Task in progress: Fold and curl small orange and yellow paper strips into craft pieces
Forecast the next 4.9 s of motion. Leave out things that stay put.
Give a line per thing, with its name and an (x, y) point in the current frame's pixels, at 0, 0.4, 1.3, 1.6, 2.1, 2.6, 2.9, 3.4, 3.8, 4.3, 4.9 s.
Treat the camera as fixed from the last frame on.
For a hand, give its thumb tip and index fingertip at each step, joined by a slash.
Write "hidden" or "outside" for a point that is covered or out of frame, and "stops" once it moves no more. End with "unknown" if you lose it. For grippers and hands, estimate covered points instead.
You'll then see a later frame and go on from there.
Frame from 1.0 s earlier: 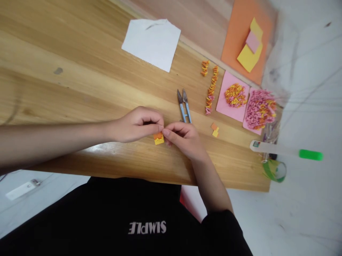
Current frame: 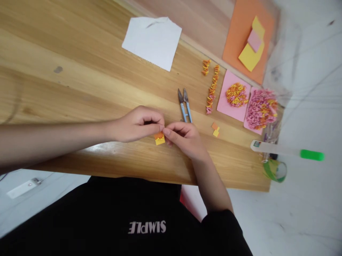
right hand: (161, 132)/(165, 140) (160, 134)/(163, 138) (159, 140)/(162, 138) (159, 141)/(162, 139) (159, 140)/(163, 139) (161, 131)/(164, 141) (161, 133)/(164, 141) (160, 134)/(163, 140) stops

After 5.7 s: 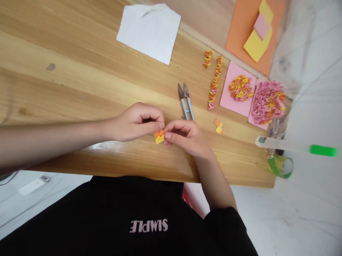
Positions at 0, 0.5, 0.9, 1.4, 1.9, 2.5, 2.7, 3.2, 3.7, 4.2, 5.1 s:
orange and yellow folded paper strip piece: (159, 137) (159, 136) (158, 134) (163, 127) (163, 128) (163, 124) (162, 124) (161, 127) stops
left hand: (166, 126)/(155, 133) (166, 126)/(155, 134) (164, 124)/(153, 132) (164, 117)/(158, 126) (164, 118)/(158, 127) (162, 115)/(156, 124) (159, 113)/(154, 122) (158, 115)/(155, 123) (158, 118)/(156, 122) (162, 123)/(157, 124) (159, 123)/(160, 123)
right hand: (159, 138)/(162, 137) (159, 138)/(162, 137) (162, 136)/(163, 135) (164, 133)/(165, 131) (163, 133)/(165, 131) (164, 129)/(167, 129) (165, 128)/(170, 128) (165, 130)/(168, 131) stops

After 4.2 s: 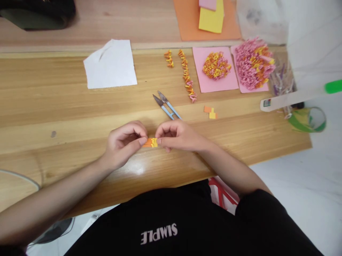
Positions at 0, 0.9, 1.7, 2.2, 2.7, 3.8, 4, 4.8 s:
orange and yellow folded paper strip piece: (151, 143) (151, 143) (150, 142) (150, 142) (150, 142) (150, 142) (151, 141) (153, 132)
left hand: (147, 139)/(145, 141) (145, 140)/(146, 139) (144, 136)/(148, 135) (143, 136)/(148, 136) (143, 135)/(148, 136) (144, 133)/(149, 132) (141, 130)/(148, 130) (150, 130)/(153, 127)
right hand: (156, 143)/(158, 143) (156, 143)/(158, 142) (156, 143)/(158, 142) (155, 143)/(158, 142) (156, 143)/(158, 142) (155, 142)/(158, 143) (155, 143)/(159, 141) (159, 133)/(161, 136)

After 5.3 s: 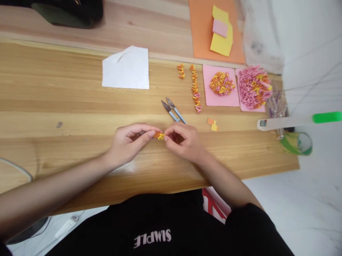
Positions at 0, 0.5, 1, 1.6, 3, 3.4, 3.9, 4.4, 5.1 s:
orange and yellow folded paper strip piece: (160, 136) (159, 135) (159, 136) (159, 135) (165, 147) stops
left hand: (155, 133)/(160, 132) (155, 133)/(159, 131) (156, 133)/(160, 132) (158, 131)/(158, 131) (162, 147)/(167, 146) stops
right hand: (165, 138)/(167, 142) (165, 137)/(166, 142) (165, 138)/(166, 142) (180, 120)/(178, 126) (170, 150)/(168, 150) stops

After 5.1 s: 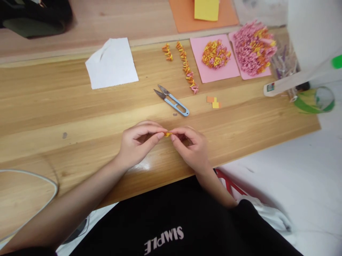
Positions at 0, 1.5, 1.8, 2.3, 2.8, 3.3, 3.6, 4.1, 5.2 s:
orange and yellow folded paper strip piece: (167, 134) (163, 140) (168, 136) (170, 137) (169, 137) (168, 137) (167, 137) (168, 137) (166, 147)
left hand: (164, 135)/(168, 135) (167, 148)/(163, 136) (161, 134)/(166, 133) (164, 138)/(164, 138) (165, 140)/(167, 136) (164, 136)/(169, 136) (162, 135)/(167, 138) (165, 137)/(166, 139) (171, 154)/(161, 149)
right hand: (172, 136)/(169, 136) (170, 139)/(166, 140) (174, 136)/(172, 136) (174, 135)/(174, 136) (173, 136)/(173, 137) (172, 137)/(172, 138) (172, 137)/(171, 138) (172, 138)/(171, 138) (168, 143)/(163, 144)

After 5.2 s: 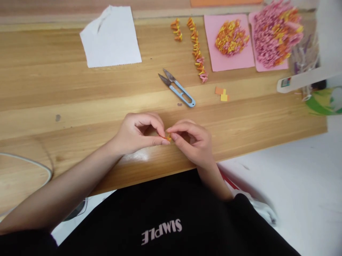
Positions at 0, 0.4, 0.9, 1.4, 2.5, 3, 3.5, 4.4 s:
orange and yellow folded paper strip piece: (168, 138) (167, 140) (167, 137) (176, 130) (170, 129) stops
left hand: (174, 146)/(164, 140) (175, 152)/(165, 143) (172, 150)/(165, 140) (168, 127)/(169, 127) (165, 128)/(164, 135) (164, 127)/(162, 132) (170, 129)/(168, 132) (166, 125)/(167, 131)
right hand: (171, 134)/(166, 134) (172, 135)/(164, 134) (172, 135)/(170, 136) (179, 125)/(181, 127) (174, 125)/(175, 131) stops

